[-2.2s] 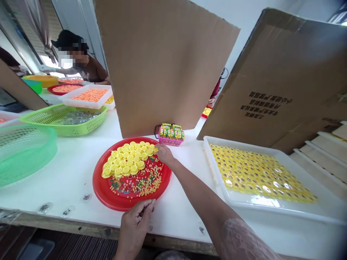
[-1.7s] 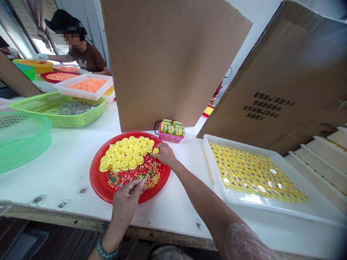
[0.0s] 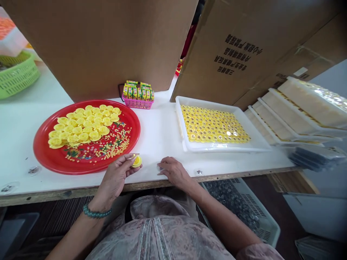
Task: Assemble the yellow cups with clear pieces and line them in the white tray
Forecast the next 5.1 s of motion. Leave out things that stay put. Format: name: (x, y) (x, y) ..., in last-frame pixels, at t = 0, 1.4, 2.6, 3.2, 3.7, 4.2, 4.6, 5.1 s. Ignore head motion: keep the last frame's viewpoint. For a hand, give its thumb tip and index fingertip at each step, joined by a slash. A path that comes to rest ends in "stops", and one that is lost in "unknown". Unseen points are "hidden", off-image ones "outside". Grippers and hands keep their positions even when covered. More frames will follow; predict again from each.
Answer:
yellow plastic cup: (136, 161) (146, 167) (194, 144) (191, 142) stops
yellow plastic cup: hidden hidden hidden hidden hidden hidden (104, 129) (110, 134)
clear round piece: (160, 168) (148, 166) (194, 144) (190, 143) (190, 143) (190, 143) hidden hidden
clear round piece: (198, 172) (198, 172) (198, 172) (198, 172) (198, 172) (173, 166) (158, 160) (158, 161)
left hand: (137, 158)/(136, 156) (151, 170)/(152, 160) unknown
right hand: (161, 171)/(158, 168) (150, 165)/(151, 165) (192, 143)/(194, 143) (189, 142)/(193, 143) (210, 161)/(214, 163) (176, 166)/(174, 164) (158, 162)/(157, 158) (149, 150)/(148, 150)

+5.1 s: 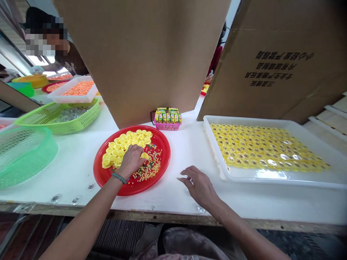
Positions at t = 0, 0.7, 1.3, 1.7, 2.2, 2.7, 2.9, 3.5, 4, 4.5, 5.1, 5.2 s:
yellow plastic cup: (144, 156) (148, 157) (142, 160) (146, 164) (149, 167) (149, 169) (147, 168) (155, 172) (163, 179) (172, 191) stops
clear round piece: (190, 189) (190, 191) (190, 191) (190, 191) (190, 191) (190, 191) (190, 191) (190, 191) (190, 191) (193, 196) (196, 182) (198, 183)
left hand: (145, 156)/(144, 154) (149, 160)/(147, 154) (141, 164)/(145, 153) (146, 164)/(149, 159) (150, 165)/(149, 163) (151, 167)/(151, 164) (148, 166)/(147, 163) (155, 169)/(155, 167) (163, 175)/(163, 173) (175, 186)/(173, 185) stops
right hand: (181, 176)/(180, 175) (148, 157)/(148, 156) (146, 159)/(144, 158) (152, 160)/(148, 160) (157, 161)/(153, 164) (157, 169)/(154, 172) (158, 164)/(155, 168) (163, 173)/(161, 178) (183, 176)/(181, 176) (193, 198)/(192, 194) (195, 183)/(194, 180) (197, 183)/(195, 179)

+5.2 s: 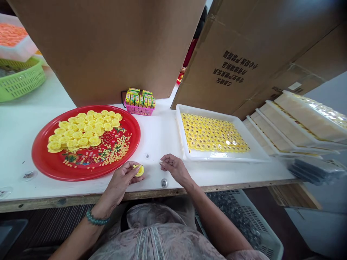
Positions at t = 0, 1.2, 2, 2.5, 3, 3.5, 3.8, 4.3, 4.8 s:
yellow plastic cup: (139, 170) (147, 172) (156, 174) (196, 151) stops
yellow plastic cup: hidden hidden hidden hidden hidden hidden (92, 138) (104, 146) (107, 145)
clear round piece: (163, 163) (147, 172) (159, 173) (197, 151) (196, 152) (194, 152) hidden hidden hidden
left hand: (142, 166)/(140, 166) (152, 177)/(153, 169) (163, 177)/(156, 156) (162, 176)/(158, 164) (156, 177)/(155, 171) (140, 168)/(141, 166) (95, 139)/(92, 136) (104, 147)/(102, 143) (109, 149)/(107, 138)
right hand: (161, 163)/(161, 160) (149, 170)/(150, 169) (158, 175)/(155, 171) (196, 144)/(202, 148) unknown

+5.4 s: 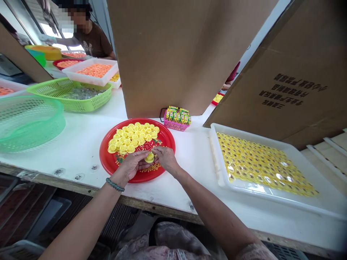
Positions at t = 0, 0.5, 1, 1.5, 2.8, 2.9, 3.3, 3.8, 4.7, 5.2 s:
yellow plastic cup: (149, 157) (159, 160) (175, 180) (173, 181) (173, 183) (173, 184) (176, 183) (180, 183) (184, 184) (187, 189)
clear round piece: (191, 207) (191, 207) (194, 205) (191, 191) (197, 174) (198, 177) (192, 182) (184, 185) (183, 184) (186, 188)
left hand: (150, 154)/(151, 151) (158, 161)/(159, 156) (174, 178)/(175, 175) (172, 179)/(173, 176) (173, 181)/(172, 177) (174, 181)/(173, 177) (179, 182)/(176, 177) (179, 182)/(179, 176) (184, 184)/(184, 176) (187, 191)/(188, 179)
right hand: (153, 150)/(149, 153) (160, 163)/(158, 160) (198, 207)/(190, 200) (191, 189)/(189, 186) (198, 177)/(195, 171) (198, 177)/(196, 168) (194, 181)/(191, 176) (189, 186)/(187, 181) (186, 181)/(187, 184) (192, 185)/(191, 188)

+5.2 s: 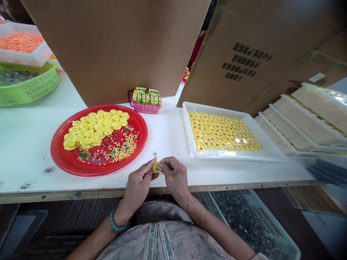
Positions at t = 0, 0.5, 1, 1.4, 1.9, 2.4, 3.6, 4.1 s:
yellow plastic cup: (156, 168) (154, 164) (154, 162) (153, 166) (154, 164) (167, 166) (209, 151) hidden
clear round piece: (156, 168) (154, 164) (154, 162) (153, 166) (154, 164) (167, 166) (209, 151) hidden
left hand: (155, 170)/(157, 159) (159, 168)/(154, 155) (157, 165)/(155, 156) (159, 167)/(158, 158) (161, 166)/(152, 151) (174, 170)/(162, 151) (162, 157)/(160, 155) (127, 120)/(126, 117)
right hand: (160, 163)/(160, 166) (159, 166)/(157, 158) (161, 171)/(158, 157) (160, 171)/(156, 161) (162, 167)/(159, 155) (168, 169)/(166, 165) (207, 146)/(213, 151) (189, 143)/(188, 147)

